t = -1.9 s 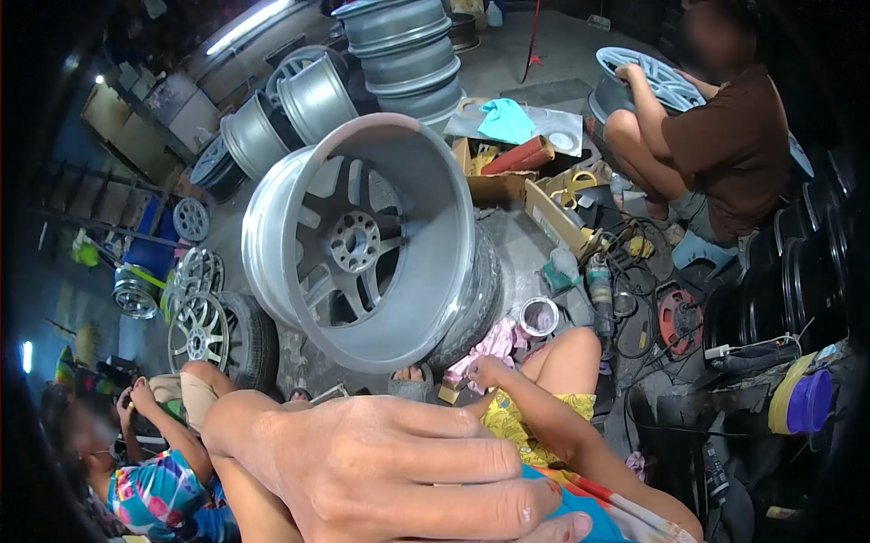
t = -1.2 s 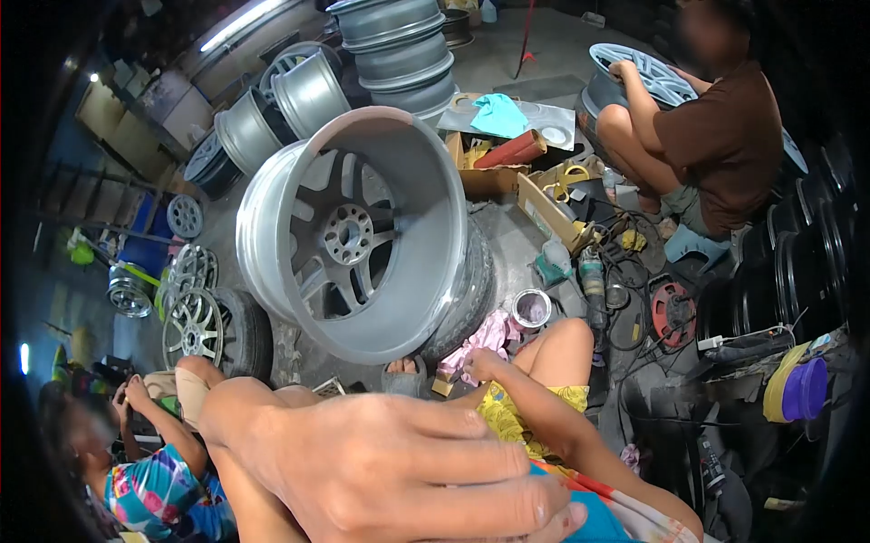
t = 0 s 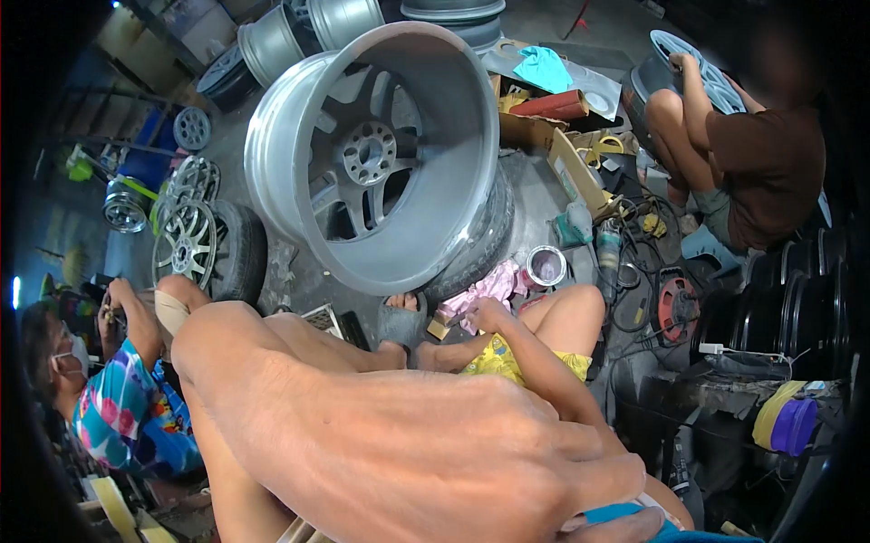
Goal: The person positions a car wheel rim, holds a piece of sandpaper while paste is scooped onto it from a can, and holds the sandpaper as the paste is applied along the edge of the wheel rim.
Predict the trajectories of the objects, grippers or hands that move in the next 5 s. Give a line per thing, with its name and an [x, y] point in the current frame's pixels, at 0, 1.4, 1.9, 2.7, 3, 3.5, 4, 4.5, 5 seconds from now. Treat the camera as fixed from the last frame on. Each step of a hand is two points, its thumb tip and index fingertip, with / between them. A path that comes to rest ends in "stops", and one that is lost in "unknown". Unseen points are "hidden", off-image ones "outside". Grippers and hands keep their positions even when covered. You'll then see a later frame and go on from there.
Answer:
left hand: outside/[604, 500] [477, 494]/[514, 453] [478, 477]/[498, 442] [476, 435]/[487, 411] [468, 430]/[486, 406] [468, 426]/[488, 400] [474, 360]/[501, 323] [367, 76]/[354, 35] [337, 68]/[320, 48]
right hand: [468, 313]/[470, 312] [467, 314]/[468, 313] [467, 314]/[469, 313] [466, 314]/[467, 312] [465, 313]/[465, 311] [463, 313]/[464, 313] [459, 312]/[459, 311] [454, 308]/[456, 304] [451, 307]/[451, 304]

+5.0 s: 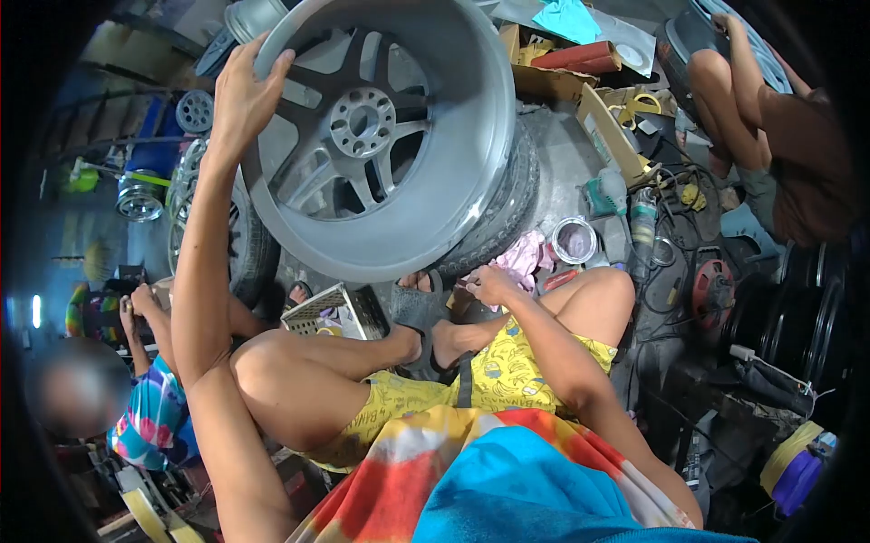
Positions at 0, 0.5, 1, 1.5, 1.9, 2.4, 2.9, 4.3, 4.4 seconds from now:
left hand: [293, 45]/[273, 25] [290, 46]/[278, 35] [301, 48]/[287, 30] [302, 51]/[287, 33] [303, 53]/[288, 38] [306, 54]/[290, 40] [303, 59]/[296, 32] [264, 59]/[258, 47] [262, 62]/[256, 51]

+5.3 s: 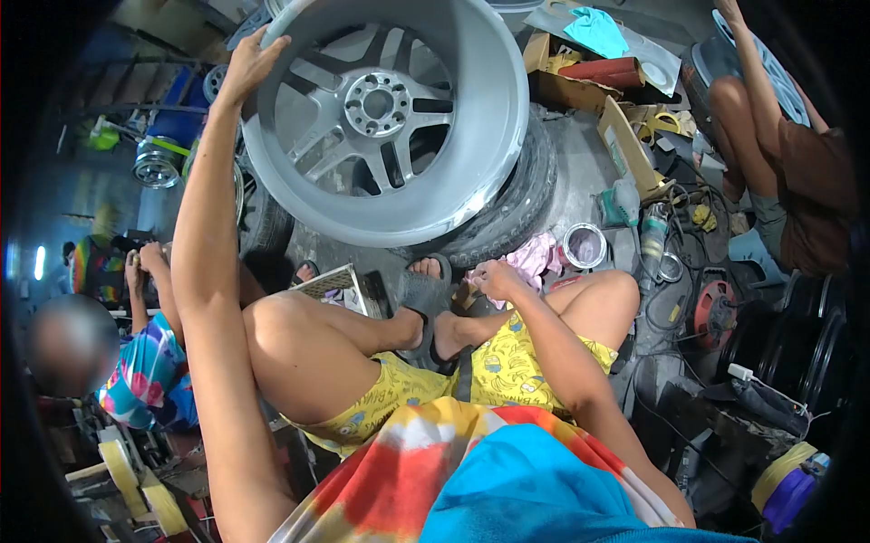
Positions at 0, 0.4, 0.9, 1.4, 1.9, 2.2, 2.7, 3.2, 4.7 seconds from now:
large silver five-split-spoke wheel rim: [383, 109] [389, 105] [412, 117] [423, 122] [420, 121] [421, 119] [414, 109] [409, 105] [334, 108]
left hand: [287, 35]/[278, 26] [294, 33]/[286, 22] [336, 29]/[322, 8] [361, 3]/outside outside outside outside outside [508, 215]/[499, 199]
right hand: [474, 278]/[475, 274] [474, 277]/[474, 275] [484, 278]/[485, 273] [492, 278]/[492, 272] [492, 280]/[492, 274] [493, 279]/[492, 274] [500, 282]/[505, 276] [508, 285]/[506, 279] [506, 285]/[510, 281]

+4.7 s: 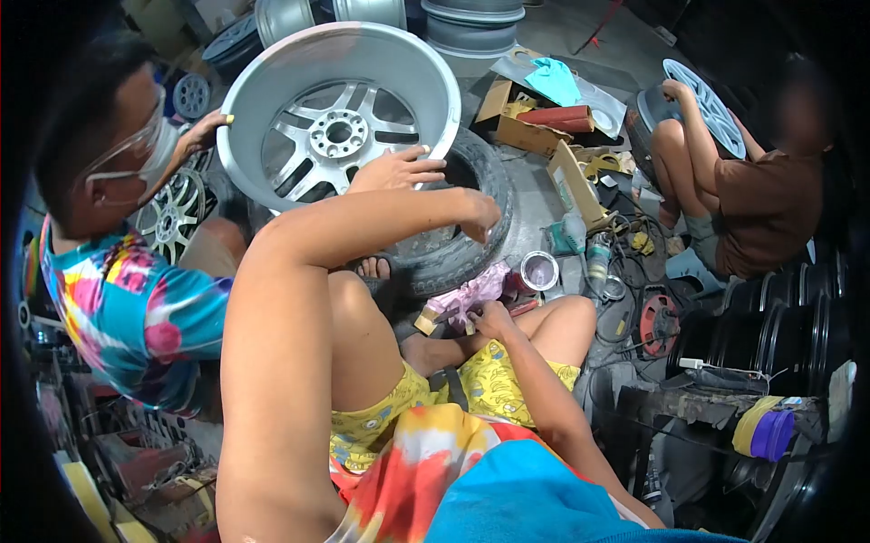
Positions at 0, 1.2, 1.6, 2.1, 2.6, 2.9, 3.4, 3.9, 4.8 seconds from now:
left hand: [486, 242]/[476, 229] [464, 238]/[459, 230] [458, 236]/[451, 228] [459, 237]/[453, 229] [459, 238]/[452, 229] [458, 238]/[451, 230] [457, 240]/[450, 230] [462, 191]/[451, 181] [414, 224]/[378, 195]

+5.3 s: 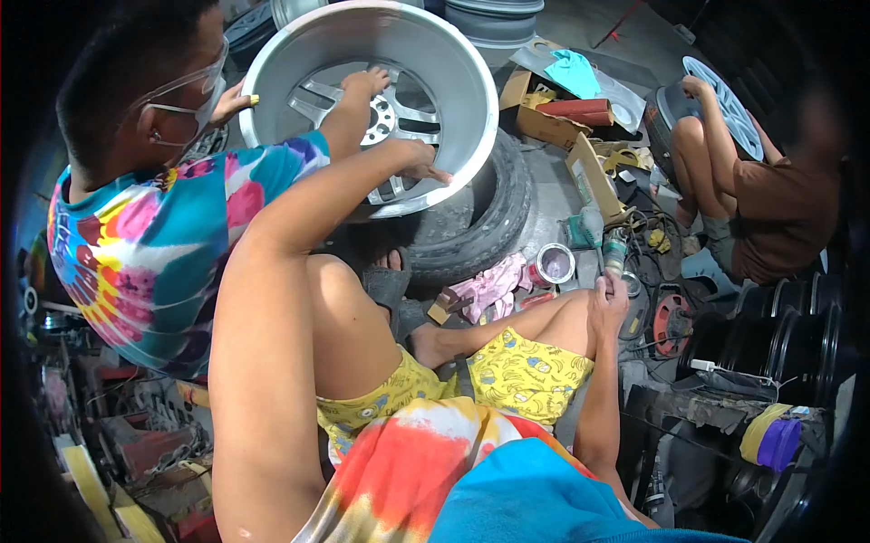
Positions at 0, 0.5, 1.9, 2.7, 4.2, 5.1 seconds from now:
left hand: [453, 183]/[417, 167] [461, 181]/[420, 173] [487, 143]/[490, 139] [465, 203]/[435, 194] stops
right hand: [602, 274]/[604, 268] [462, 339]/[456, 337] [468, 287]/[468, 286] stops

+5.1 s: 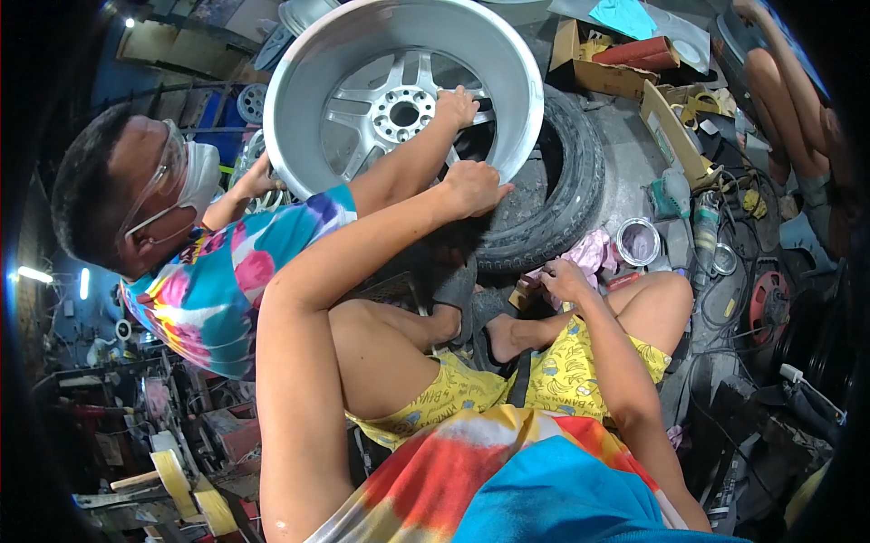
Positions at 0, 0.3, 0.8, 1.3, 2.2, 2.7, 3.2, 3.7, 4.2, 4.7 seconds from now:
large silver five-split-spoke wheel rim: [404, 107] [401, 107] [398, 108] [401, 112] [400, 108] [386, 119] stops
left hand: [516, 187]/[483, 183] [514, 191]/[486, 185] [500, 144]/[476, 165] [455, 86]/[447, 84] [500, 144]/[471, 153] [470, 202]/[432, 200] [513, 276]/[493, 283] [533, 249]/[519, 258] [529, 261]/[516, 264] [528, 262]/[519, 263]
right hand: [543, 272]/[544, 270] [543, 273]/[550, 268] [543, 274]/[545, 273] [544, 270]/[546, 269] [553, 278]/[557, 272] [549, 284]/[554, 277] [555, 287]/[560, 283] [551, 285]/[555, 285] [536, 285]/[541, 284] [534, 284]/[540, 282]

